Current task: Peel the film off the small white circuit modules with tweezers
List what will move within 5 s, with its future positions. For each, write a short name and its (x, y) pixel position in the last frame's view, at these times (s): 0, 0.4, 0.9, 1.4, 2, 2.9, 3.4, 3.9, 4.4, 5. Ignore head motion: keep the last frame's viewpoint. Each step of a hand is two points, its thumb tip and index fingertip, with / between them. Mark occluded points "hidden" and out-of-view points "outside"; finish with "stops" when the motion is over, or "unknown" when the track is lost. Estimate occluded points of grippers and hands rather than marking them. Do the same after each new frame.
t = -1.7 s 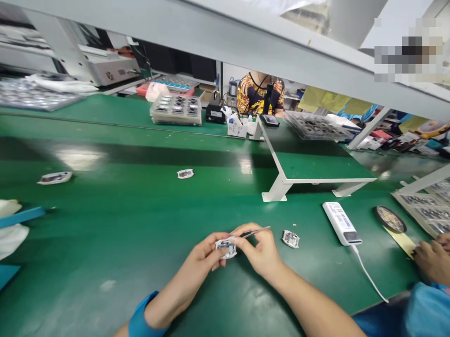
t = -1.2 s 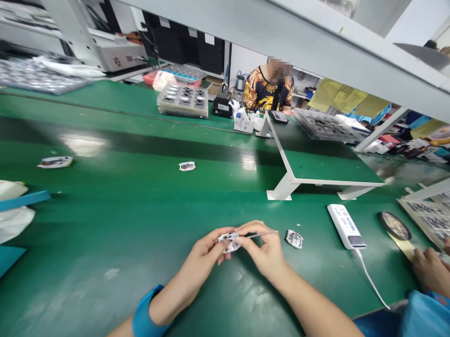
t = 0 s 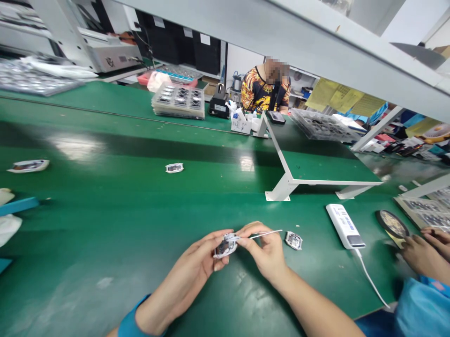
left hand: (226, 238)/(232, 235) (234, 245)/(231, 234) (235, 249)/(232, 238) (232, 239)/(231, 235) (233, 239)/(232, 235) (236, 249)/(232, 236) (235, 249)/(232, 235) (233, 240)/(229, 234) (226, 236)/(230, 233) (229, 240)/(232, 237)
right hand: (239, 239)/(240, 239) (244, 230)/(244, 231) (245, 230)/(245, 231) (245, 231)/(244, 230) (240, 241)/(241, 238) (243, 232)/(245, 232) stops

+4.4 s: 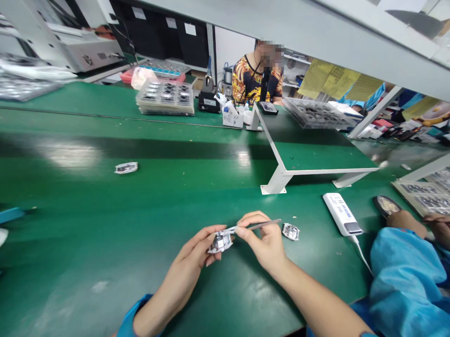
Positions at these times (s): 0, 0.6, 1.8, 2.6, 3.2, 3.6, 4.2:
small white circuit module: (221, 242) (222, 244) (223, 246) (220, 248) (215, 250) stops
metal tweezers: (254, 226) (251, 224) (252, 225) (248, 228) (248, 247) (248, 236) (249, 229)
left hand: (219, 233)/(224, 230) (221, 237)/(227, 233) (225, 245)/(228, 235) (218, 234)/(226, 237) (218, 236)/(221, 241) (219, 236)/(223, 243) (223, 236)/(224, 245)
right hand: (236, 230)/(237, 229) (234, 228)/(235, 230) (233, 232)/(234, 232) (233, 231)/(234, 229) (229, 250)/(226, 251) (231, 240)/(231, 240) (232, 234)/(234, 232)

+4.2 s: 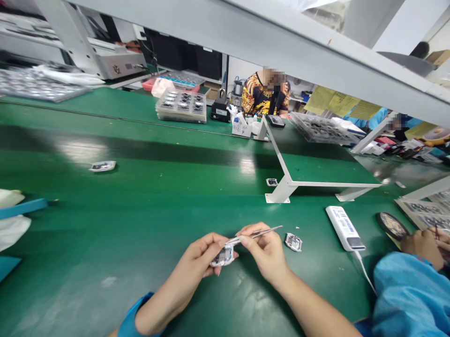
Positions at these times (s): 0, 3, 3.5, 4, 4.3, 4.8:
small white circuit module: (222, 255) hidden hidden (183, 174) stops
small white circuit module: (271, 182) hidden hidden (252, 249) (222, 247) (218, 249)
metal tweezers: (256, 234) hidden hidden (270, 234) (258, 233) (253, 238)

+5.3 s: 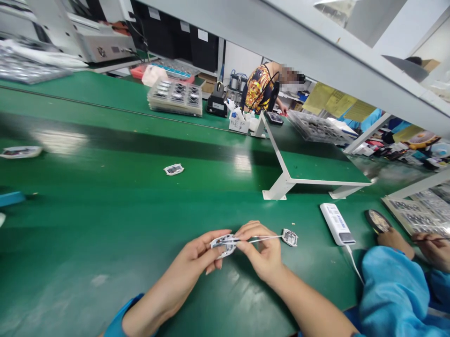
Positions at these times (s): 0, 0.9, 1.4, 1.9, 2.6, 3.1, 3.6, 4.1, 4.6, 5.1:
metal tweezers: (253, 240) (255, 237) (254, 235) (254, 233) (254, 234) (255, 228) stops
right hand: (237, 244)/(238, 241) (239, 239)/(240, 238) (237, 238)/(238, 237) (237, 237)/(238, 236) (238, 237)/(239, 237) (239, 232)/(241, 232) stops

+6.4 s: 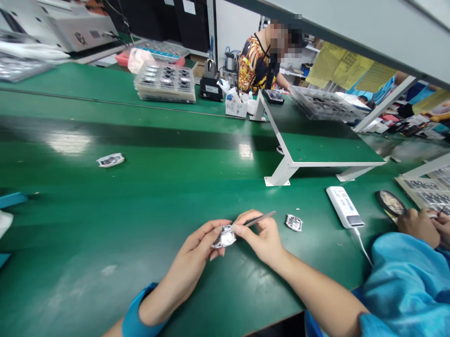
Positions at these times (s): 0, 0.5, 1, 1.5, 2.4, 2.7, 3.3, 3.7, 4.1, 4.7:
small white circuit module: (224, 237) (226, 236) (227, 236) (226, 239) (219, 242) (217, 243) (218, 244) (219, 243) (220, 242) (221, 239)
metal tweezers: (253, 221) (254, 218) (254, 217) (255, 218) (254, 225) (254, 241) (252, 222) (252, 222) (252, 229) (254, 225)
left hand: (225, 227)/(230, 226) (225, 232)/(231, 226) (227, 234)/(232, 226) (226, 236)/(230, 229) (223, 226)/(226, 229) (224, 228)/(225, 232) (226, 229)/(228, 235) (228, 228)/(228, 235) (227, 230)/(228, 234) (226, 232)/(229, 231)
right hand: (234, 228)/(235, 227) (237, 221)/(238, 222) (237, 220)/(239, 221) (236, 222)/(238, 224) (234, 232)/(235, 230) (232, 243)/(231, 243) (236, 227)/(236, 227) (236, 226)/(237, 225) (234, 232)/(234, 232) (235, 230)/(236, 230)

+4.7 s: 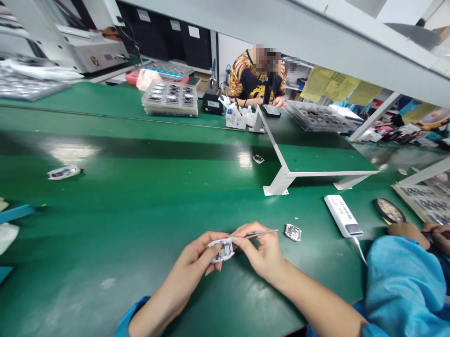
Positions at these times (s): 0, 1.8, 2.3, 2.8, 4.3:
small white circuit module: (221, 249) hidden hidden (188, 166) (188, 166)
small white circuit module: (258, 159) (258, 159) (246, 174) (229, 195) (219, 246)

